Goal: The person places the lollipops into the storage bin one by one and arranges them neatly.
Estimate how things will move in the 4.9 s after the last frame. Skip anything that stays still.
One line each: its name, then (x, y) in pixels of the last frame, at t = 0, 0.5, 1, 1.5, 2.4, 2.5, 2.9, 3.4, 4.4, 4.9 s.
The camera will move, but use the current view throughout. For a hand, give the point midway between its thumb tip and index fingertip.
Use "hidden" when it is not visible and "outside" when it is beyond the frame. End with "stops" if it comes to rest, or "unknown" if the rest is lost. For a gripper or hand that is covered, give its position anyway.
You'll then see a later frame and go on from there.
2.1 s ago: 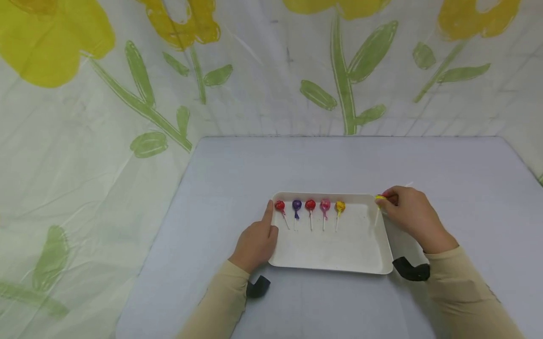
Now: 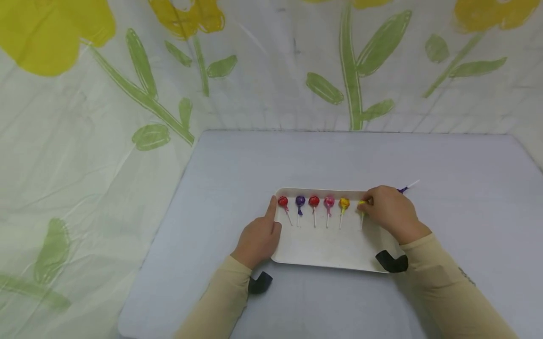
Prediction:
purple lollipop: hidden hidden hidden hidden hidden hidden (400, 214) (409, 216) (424, 207) (430, 192)
right hand: (358, 207) (358, 206) (360, 204) (371, 199) (389, 200) (390, 200) (395, 206) (401, 217) (420, 209) (427, 190)

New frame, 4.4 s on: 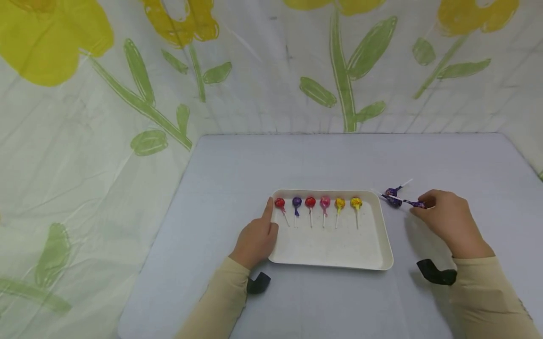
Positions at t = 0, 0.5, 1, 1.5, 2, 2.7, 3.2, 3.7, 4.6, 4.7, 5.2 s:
purple lollipop: (417, 204) (422, 189) (409, 188) (394, 191) (384, 194) (371, 200) (361, 206) (347, 213) (324, 227) (322, 228) (313, 237)
right hand: (413, 206) (419, 188) (407, 186) (390, 188) (380, 188) (367, 194) (357, 203) (344, 212) (319, 228) (317, 228) (307, 236)

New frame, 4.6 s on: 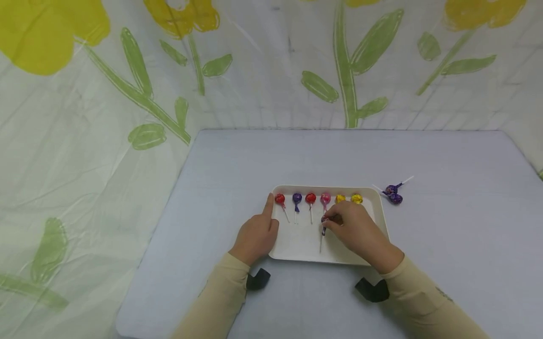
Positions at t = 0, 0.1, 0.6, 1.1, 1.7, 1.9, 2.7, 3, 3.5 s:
purple lollipop: (325, 224) (323, 225) (314, 234) (302, 234) (283, 232) stops
right hand: (320, 225) (318, 225) (307, 233) (297, 233) (278, 230) (277, 230) (279, 227) (287, 219) (306, 206)

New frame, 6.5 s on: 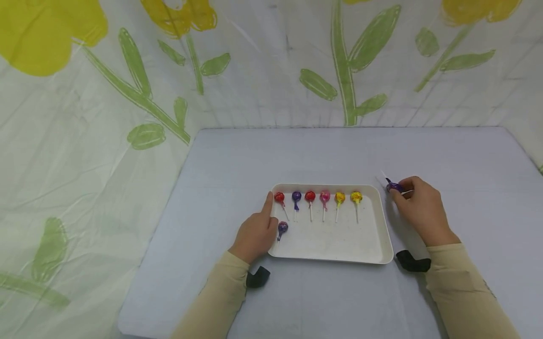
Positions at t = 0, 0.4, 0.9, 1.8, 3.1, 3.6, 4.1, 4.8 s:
purple lollipop: (395, 186) (396, 183) (404, 183) (401, 190) (393, 196) (385, 199) (372, 203) (347, 216)
right hand: (392, 188) (393, 182) (397, 178) (391, 188) (381, 193) (373, 196) (362, 202) (340, 212)

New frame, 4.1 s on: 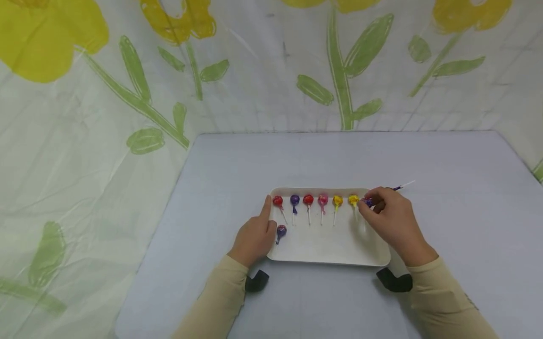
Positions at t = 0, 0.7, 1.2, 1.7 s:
purple lollipop: (369, 203) (345, 217) (334, 221) (325, 227)
right hand: (359, 203) (338, 214) (328, 220) (318, 226)

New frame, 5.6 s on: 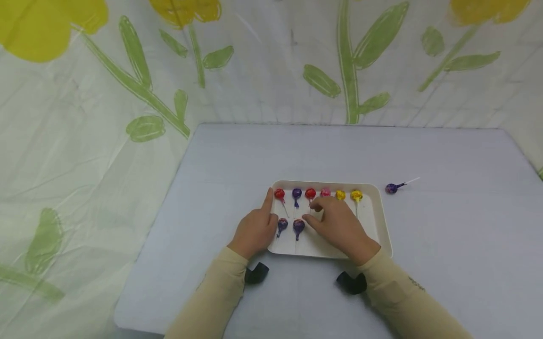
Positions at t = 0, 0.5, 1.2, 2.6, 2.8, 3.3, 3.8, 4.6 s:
purple lollipop: (394, 188) (394, 188) hidden (394, 189) (395, 188) (400, 185) (394, 184) (355, 198)
right hand: (303, 215) (333, 196) (365, 181) (386, 190) (388, 189) (393, 186) (385, 185) (347, 200)

